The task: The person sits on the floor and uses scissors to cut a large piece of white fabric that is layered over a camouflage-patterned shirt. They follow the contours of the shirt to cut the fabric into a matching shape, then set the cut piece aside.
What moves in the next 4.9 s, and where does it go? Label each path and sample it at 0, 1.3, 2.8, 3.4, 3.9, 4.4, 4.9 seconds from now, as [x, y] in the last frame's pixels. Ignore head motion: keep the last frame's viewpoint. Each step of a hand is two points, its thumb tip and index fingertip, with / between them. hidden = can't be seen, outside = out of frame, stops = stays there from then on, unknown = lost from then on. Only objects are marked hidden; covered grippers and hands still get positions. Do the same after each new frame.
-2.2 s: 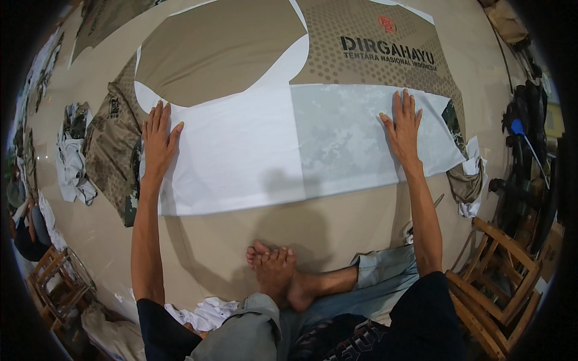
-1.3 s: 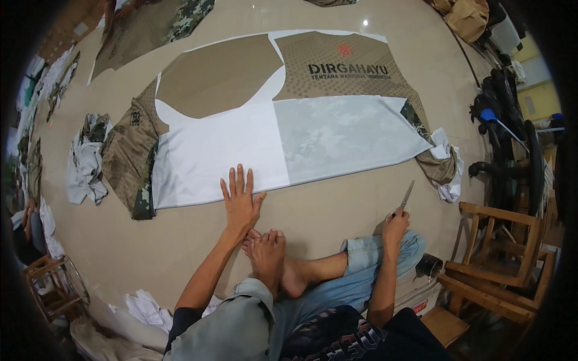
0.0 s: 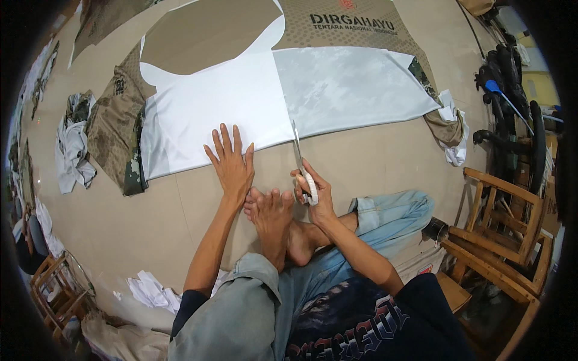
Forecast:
white-handled scissors: [302, 167] [299, 152] [292, 120] [287, 104] [285, 93] [280, 71] [313, 90]
right hand: [300, 178]/[303, 160] [295, 164]/[299, 148] [286, 130]/[291, 117] [281, 115]/[286, 106] [278, 101]/[284, 94] [273, 82]/[279, 76] [308, 104]/[320, 90]

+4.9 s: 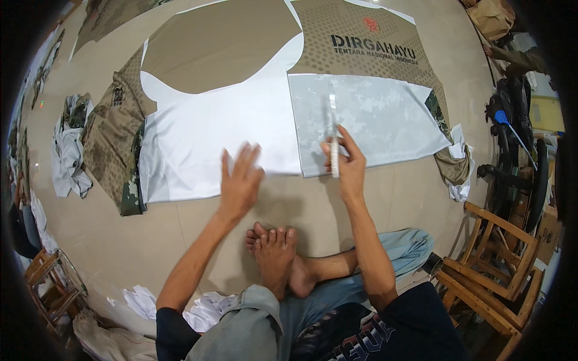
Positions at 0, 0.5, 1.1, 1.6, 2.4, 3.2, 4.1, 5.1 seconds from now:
white-handled scissors: [334, 137] [398, 137] [391, 202] [318, 223] [309, 208] [322, 190] [329, 173] [326, 146]
khaki DIRGAHAYU printed shirt panel: [366, 79] [366, 79] [377, 124] stops
khaki and white fabric with sleeve prints: [194, 104] [186, 94] [206, 168] stops
left hand: [253, 172]/[255, 157] [206, 84]/[192, 64] [252, 173]/[232, 144] [242, 179]/[212, 158] unknown
right hand: [324, 145]/[337, 127] [388, 149]/[405, 135] [387, 201]/[401, 185] [317, 235]/[319, 216] [301, 218]/[309, 199] [319, 204]/[321, 184] [327, 185]/[326, 167] [328, 158]/[324, 141]

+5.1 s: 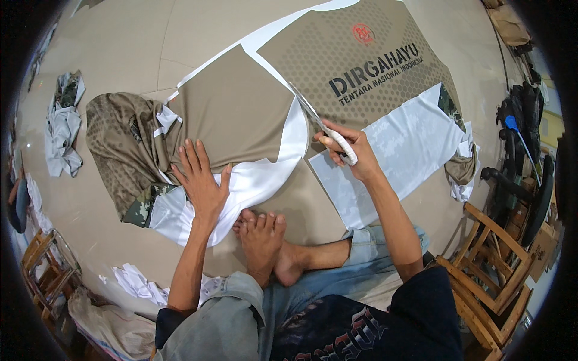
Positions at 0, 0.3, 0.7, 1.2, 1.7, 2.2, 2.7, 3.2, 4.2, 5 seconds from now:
white-handled scissors: [324, 127] [319, 123] [319, 118] [317, 109] [309, 97] [295, 85] [280, 69] [305, 68] [316, 48] [237, 125]
khaki DIRGAHAYU printed shirt panel: [381, 104] [381, 104] [381, 104] [381, 104] [381, 104] [381, 104] [381, 104] [381, 104] [240, 68] [220, 65]
khaki and white fabric with sleeve prints: [191, 144] [191, 144] [191, 144] [191, 144] [191, 144] [191, 144] [191, 144] [156, 163] [140, 178] [140, 178]
right hand: [325, 140]/[322, 121] [322, 137]/[318, 118] [320, 131]/[317, 112] [319, 121]/[314, 104] [306, 109]/[303, 93] [294, 95]/[293, 81] [277, 80]/[278, 68] [301, 80]/[306, 65] [316, 77]/[327, 47] [242, 146]/[244, 122]

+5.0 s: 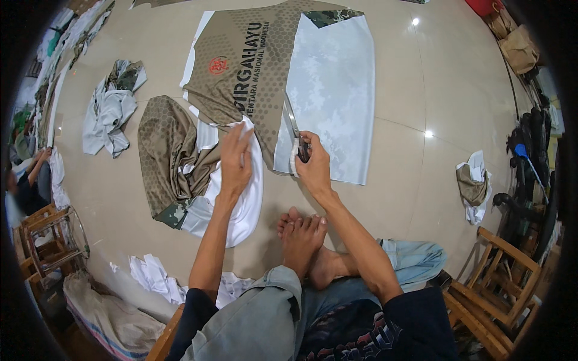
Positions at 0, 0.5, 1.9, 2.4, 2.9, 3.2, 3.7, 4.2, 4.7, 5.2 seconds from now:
white-handled scissors: [297, 136] [283, 149] [416, 172] [393, 226] [390, 218] [390, 217] [393, 216] stops
khaki DIRGAHAYU printed shirt panel: [289, 86] [285, 87] [328, 97] [349, 109] stops
left hand: [245, 147]/[250, 129] [253, 153]/[258, 134] [267, 147]/[270, 128] [382, 190]/[391, 169] [378, 187]/[383, 172] [384, 186]/[382, 178] [383, 186]/[382, 180] unknown
right hand: [299, 155]/[303, 134] [283, 161]/[289, 142] [403, 174]/[419, 167] [397, 233]/[395, 219] [389, 226]/[390, 210] [390, 225]/[393, 210] [390, 224]/[395, 210] [391, 224]/[394, 209] [389, 224]/[394, 209] [392, 220]/[395, 206]

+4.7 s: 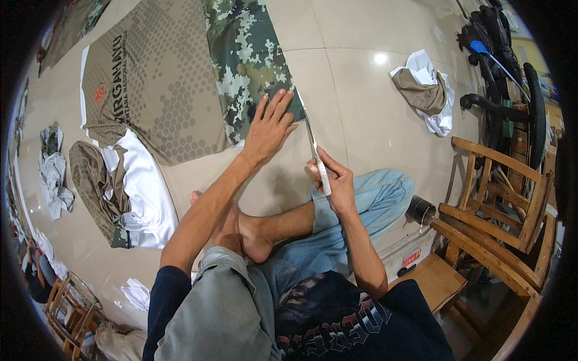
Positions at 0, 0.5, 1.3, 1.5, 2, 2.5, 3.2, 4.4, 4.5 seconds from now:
white-handled scissors: [317, 155] [318, 151] [315, 149] [314, 143] [313, 142] [318, 142] [357, 166] [380, 135] [380, 135]
khaki DIRGAHAYU printed shirt panel: [176, 74] [176, 74] [176, 74] [176, 74] [176, 74] [176, 74] [176, 74] [156, 77] [176, 67]
left hand: [293, 127]/[288, 120] [294, 127]/[288, 120] [293, 128]/[288, 121] [294, 128]/[287, 121] [294, 127]/[287, 121] [293, 127]/[287, 121] [261, 187]/[263, 172] [245, 198]/[243, 181] [239, 200]/[239, 181]
right hand: [312, 168]/[317, 148] [313, 163]/[317, 144] [310, 160]/[315, 141] [309, 155]/[314, 136] [307, 153]/[312, 133] [313, 150]/[318, 133] [353, 167]/[360, 157] [269, 113]/[282, 87] [307, 99]/[320, 79]

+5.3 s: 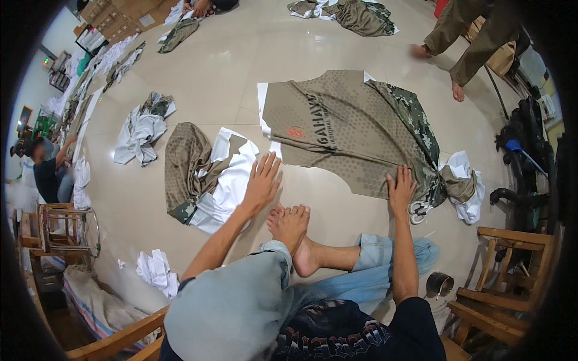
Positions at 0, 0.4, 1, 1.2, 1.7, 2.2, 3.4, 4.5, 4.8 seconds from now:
khaki DIRGAHAYU printed shirt panel: [352, 131] [354, 135] [348, 132] [349, 127] [337, 111] [336, 137] [323, 139] [322, 143] [323, 147]
left hand: [281, 183]/[281, 162] [266, 194]/[267, 189] [270, 91]/[270, 86] [276, 76]/[276, 75] [263, 120]/[261, 118] [274, 159]/[264, 153] [264, 173]/[267, 165] [258, 177]/[262, 168] [257, 181]/[261, 170]
right hand: [390, 177]/[399, 168] [411, 163]/[412, 164] [397, 89]/[397, 88] [420, 84]/[420, 80] [450, 149]/[451, 151] [426, 179]/[432, 185] [428, 192]/[431, 184] [421, 199]/[427, 192] [417, 199]/[423, 192]

